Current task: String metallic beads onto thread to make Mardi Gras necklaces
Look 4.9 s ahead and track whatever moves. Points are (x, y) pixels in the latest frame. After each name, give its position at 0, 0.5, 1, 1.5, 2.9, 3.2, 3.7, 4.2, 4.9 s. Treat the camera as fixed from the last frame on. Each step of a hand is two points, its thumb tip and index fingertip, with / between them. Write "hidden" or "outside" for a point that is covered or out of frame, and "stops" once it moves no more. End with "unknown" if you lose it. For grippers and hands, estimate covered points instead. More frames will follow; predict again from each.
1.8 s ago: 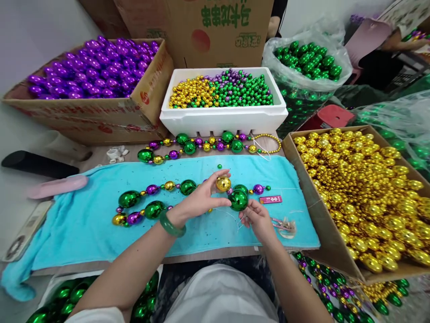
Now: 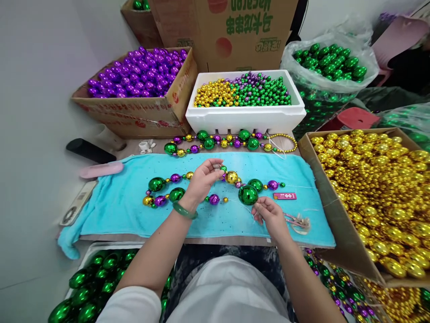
large-bead necklace on white thread: (202, 187) (195, 191) (189, 193) (195, 194) (200, 184) (194, 187) (177, 194) (177, 190) (171, 190)
long beading needle: (239, 186) (239, 185) (247, 178) (245, 162) (377, 191) (384, 186) (399, 176) (421, 161) (411, 171)
left hand: (226, 172)/(223, 162) (241, 173)/(240, 175) (251, 165)/(250, 168) (251, 191)/(246, 165) (161, 193)/(171, 192) (159, 196)/(170, 187) (243, 213)/(243, 213) (189, 201)/(194, 198) (200, 209)/(205, 199)
right hand: (254, 203)/(256, 204) (257, 201)/(256, 198) (248, 191)/(245, 192) (251, 189)/(252, 193) (372, 195)/(377, 193) (317, 187)/(318, 190) (260, 196)/(255, 199) (373, 188)/(373, 191) (391, 197)/(392, 198)

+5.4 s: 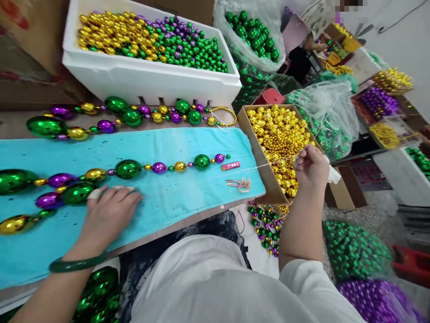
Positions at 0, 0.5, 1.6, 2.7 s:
large-bead necklace on white thread: (94, 182) (97, 178) (109, 180) (126, 181)
long beading needle: (326, 119) hidden (210, 146) (210, 146)
left hand: (136, 198)/(139, 198) (115, 207)/(134, 192) (194, 198)/(196, 193) (219, 194)/(223, 190)
right hand: (308, 144)/(306, 148) (369, 155)/(373, 161) (252, 169)/(249, 172) (254, 188)/(251, 188)

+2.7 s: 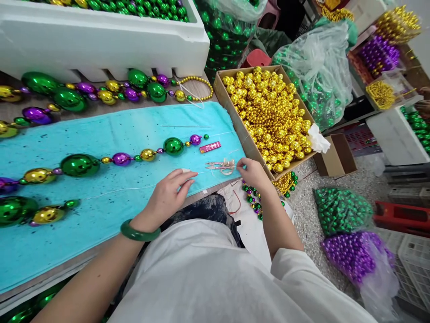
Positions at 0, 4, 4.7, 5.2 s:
large-bead necklace on white thread: (67, 179) (91, 176) stops
small scissors: (222, 166) (222, 166) (237, 163) (237, 193)
left hand: (194, 179)/(200, 174) (127, 157)/(127, 158) (168, 165)/(168, 164) (171, 161)/(172, 159)
right hand: (239, 168)/(236, 169) (289, 111)/(284, 105) (240, 167)/(239, 166) (229, 195)/(219, 195)

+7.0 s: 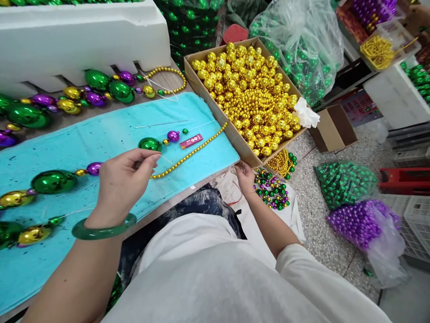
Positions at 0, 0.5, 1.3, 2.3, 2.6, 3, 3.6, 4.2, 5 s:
strand of small gold beads: (193, 153) (193, 154) (196, 142) (191, 149) (193, 150) (198, 146) (200, 146) (189, 153) (185, 157)
small scissors: (240, 169) (235, 188) (151, 166) (185, 177) (246, 156) (185, 175) (222, 172) (225, 166) (205, 175)
left hand: (155, 158)/(159, 156) (158, 157)/(161, 156) (158, 153)/(163, 156) (174, 159)/(175, 163) (171, 158)/(169, 163) (180, 165)/(181, 168) (178, 167)/(179, 169) (150, 160)/(151, 159) (138, 157)/(139, 155)
right hand: (239, 167)/(236, 165) (236, 185)/(233, 183) (159, 157)/(171, 159) (199, 170)/(195, 170) (240, 158)/(238, 146) (190, 174)/(189, 172) (224, 165)/(226, 163) (227, 167)/(228, 170) (241, 190)/(244, 190)

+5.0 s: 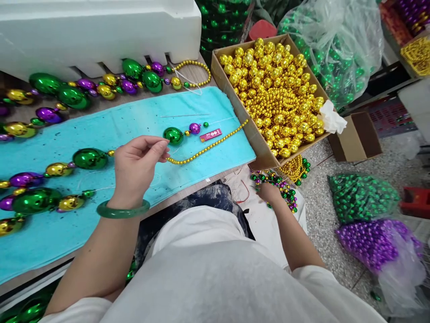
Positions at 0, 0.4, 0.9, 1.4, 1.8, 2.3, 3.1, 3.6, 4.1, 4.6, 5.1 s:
large-bead necklace on white thread: (60, 179) (60, 179) (60, 179) (41, 187) (35, 187) (31, 187) (26, 186) (27, 186) (29, 185) (30, 186) (26, 187)
strand of small gold beads: (207, 149) (208, 147) (213, 138) (216, 133) (213, 136) (206, 138) (209, 133) (198, 146) (209, 137) (205, 141) (213, 131)
small scissors: (222, 169) (210, 172) (173, 161) stops
left hand: (166, 143)/(166, 141) (159, 136)/(162, 136) (163, 138)/(167, 139) (172, 153)/(175, 156) (170, 146)/(174, 149) (163, 147)/(167, 148) (174, 154)/(175, 157) (176, 150)/(178, 148) (166, 140)/(169, 143) (174, 143)/(178, 147) (177, 142)/(185, 140)
right hand: (251, 189)/(254, 190) (211, 174)/(214, 169) (163, 144)/(165, 146) (187, 138)/(191, 142) (178, 146)/(184, 150) (166, 157)/(171, 161) (168, 146)/(174, 150) (185, 131)/(187, 136) (185, 139)/(183, 144) (186, 138)/(186, 144) (177, 141)/(179, 147)

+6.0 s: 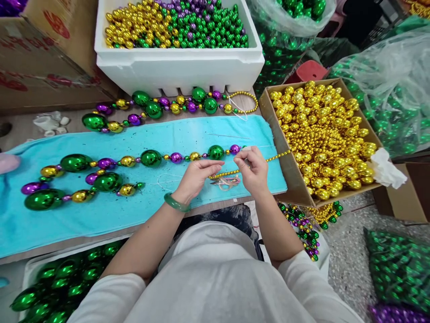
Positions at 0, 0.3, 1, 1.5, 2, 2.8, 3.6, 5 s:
strand of small gold beads: (242, 170) (243, 170) (258, 162) (256, 162) (259, 162) (256, 163) (259, 162) (215, 169)
right hand: (236, 158)/(235, 163) (239, 156)/(237, 161) (228, 162)/(225, 164) (225, 165)/(226, 168) (227, 162)/(228, 165) (224, 167)/(219, 165) (239, 160)/(237, 159) (270, 163)/(265, 159)

